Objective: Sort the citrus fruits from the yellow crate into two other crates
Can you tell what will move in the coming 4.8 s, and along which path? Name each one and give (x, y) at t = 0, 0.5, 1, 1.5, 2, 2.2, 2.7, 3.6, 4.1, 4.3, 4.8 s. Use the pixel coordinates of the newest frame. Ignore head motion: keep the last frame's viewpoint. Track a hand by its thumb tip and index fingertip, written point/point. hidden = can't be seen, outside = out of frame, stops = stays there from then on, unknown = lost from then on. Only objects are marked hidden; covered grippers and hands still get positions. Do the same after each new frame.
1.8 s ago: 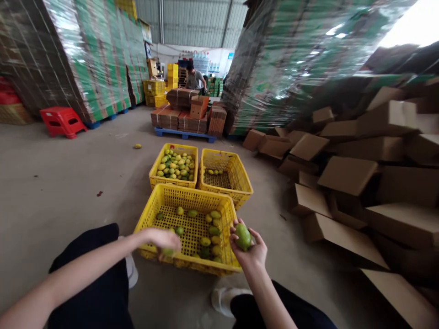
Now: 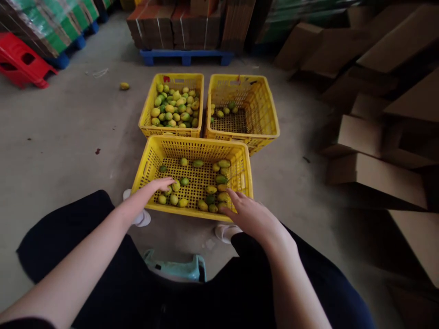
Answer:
large wrinkled yellow citrus fruit: (176, 186) (177, 185) (163, 180) (129, 170) (145, 175) (149, 175) (141, 147) (182, 151) (191, 153) (188, 156) (188, 144)
round green citrus fruit: (185, 182) (185, 182) (185, 182) (185, 182) (185, 182) (184, 185) (188, 180) (217, 152) (222, 155) (219, 160) (205, 156)
left hand: (172, 189)/(175, 185) (185, 189)/(182, 183) (165, 158)/(173, 184) (132, 154)/(128, 157) (143, 165)/(145, 160) (145, 165)/(148, 160) (130, 135)/(140, 133) (187, 160)/(181, 129) (196, 162)/(195, 133) (194, 169)/(193, 134) (187, 145)/(186, 135)
right hand: (222, 207)/(223, 190) (224, 202)/(224, 187) (228, 209)/(231, 192) (221, 215)/(220, 208) (190, 187)/(184, 177) (185, 189)/(183, 181) (198, 185)/(200, 183) (213, 163)/(222, 138) (220, 168)/(231, 142) (213, 169)/(226, 146) (203, 152)/(203, 140)

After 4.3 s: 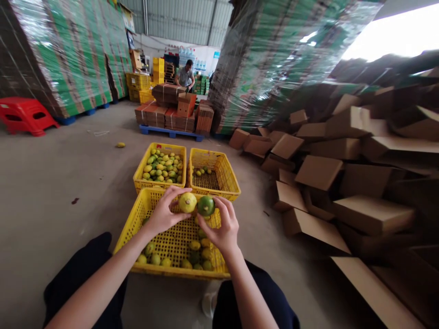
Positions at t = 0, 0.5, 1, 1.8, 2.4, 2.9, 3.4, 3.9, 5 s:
large wrinkled yellow citrus fruit: (187, 203) (185, 195) (197, 204) (206, 199) (200, 200) (200, 198) (200, 206) (195, 213) (199, 211)
round green citrus fruit: (206, 207) (194, 205) (180, 215) (178, 188) (183, 196) (183, 196) (179, 201) (171, 213) (172, 199)
left hand: (191, 212)/(191, 189) (186, 196)/(183, 189) (188, 213)/(193, 197) (184, 196)/(175, 181) (188, 205)/(182, 189) (186, 206)/(184, 185) (175, 195)/(184, 192) (177, 193)/(180, 209) (169, 192)/(178, 190)
right hand: (203, 213)/(210, 198) (195, 201)/(192, 193) (201, 197)/(188, 200) (196, 205)/(206, 192) (192, 206)/(201, 192) (198, 202)/(205, 192) (206, 198)/(199, 193) (195, 209)/(193, 200) (201, 200)/(199, 200)

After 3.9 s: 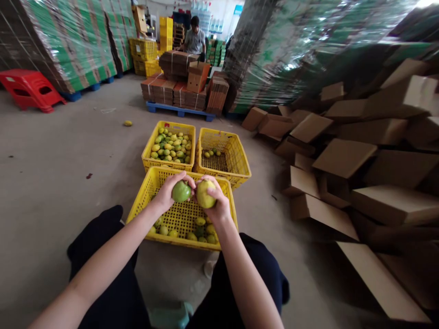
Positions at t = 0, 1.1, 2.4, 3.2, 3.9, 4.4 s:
large wrinkled yellow citrus fruit: (206, 194) (209, 191) (203, 182) (240, 193) (217, 227) hidden
round green citrus fruit: (181, 192) (181, 179) (178, 181) (186, 313) hidden hidden
left hand: (187, 172)/(191, 188) (178, 172)/(187, 170) (174, 169)/(180, 159) (199, 327)/(200, 319) (173, 198)/(172, 191) (170, 210)/(170, 199)
right hand: (207, 189)/(204, 180) (212, 181)/(209, 181) (217, 171)/(210, 165) (250, 187)/(248, 176) (214, 218)/(210, 216) unknown

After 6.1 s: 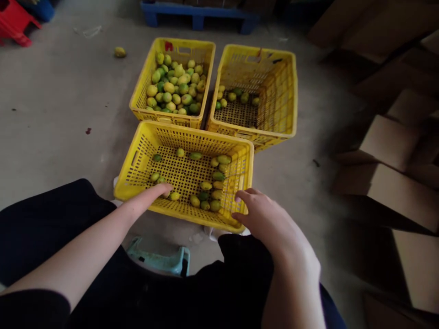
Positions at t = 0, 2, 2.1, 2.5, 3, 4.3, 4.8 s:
oval green citrus fruit: (204, 196) (204, 196) (203, 192) (196, 169) (141, 160) (145, 176) (147, 179)
yellow citrus fruit: (175, 196) hidden hidden hidden (219, 165) (219, 166) (210, 167)
right hand: (240, 211)/(231, 203) (261, 226)/(243, 211) (264, 227)/(245, 209) (236, 204)/(222, 184) (190, 196)/(201, 168) (167, 208)/(198, 181) (175, 193)/(184, 177)

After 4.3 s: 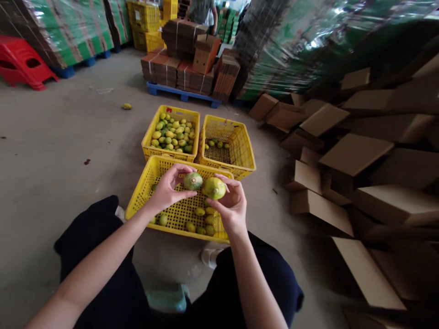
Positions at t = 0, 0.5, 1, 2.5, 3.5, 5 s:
oval green citrus fruit: (193, 182) (189, 186) (195, 184) (179, 198) (189, 190) (200, 185)
yellow citrus fruit: (215, 188) (208, 190) (213, 185) (220, 204) (226, 202) (217, 191)
left hand: (198, 195)/(191, 174) (190, 177)/(192, 177) (197, 196)/(191, 175) (187, 177)/(188, 195) (191, 178)/(198, 188) (203, 199)/(199, 178)
right hand: (208, 198)/(222, 183) (212, 189)/(210, 185) (208, 195)/(217, 180) (221, 186)/(214, 197) (228, 185)/(224, 190) (210, 196)/(220, 187)

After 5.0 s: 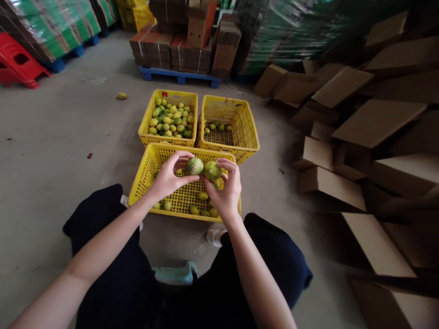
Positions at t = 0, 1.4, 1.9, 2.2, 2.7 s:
oval green citrus fruit: (195, 166) (178, 160) (181, 160) (191, 169) (178, 183)
yellow citrus fruit: (212, 171) (220, 167) (205, 165) (220, 161) (249, 169)
left hand: (198, 180)/(193, 159) (179, 150)/(184, 147) (176, 150)/(177, 144) (192, 163)/(198, 164) (178, 184)/(179, 187)
right hand: (206, 177)/(215, 166) (226, 152)/(219, 152) (218, 155)/(214, 151) (233, 154)/(232, 150) (260, 163)/(263, 158)

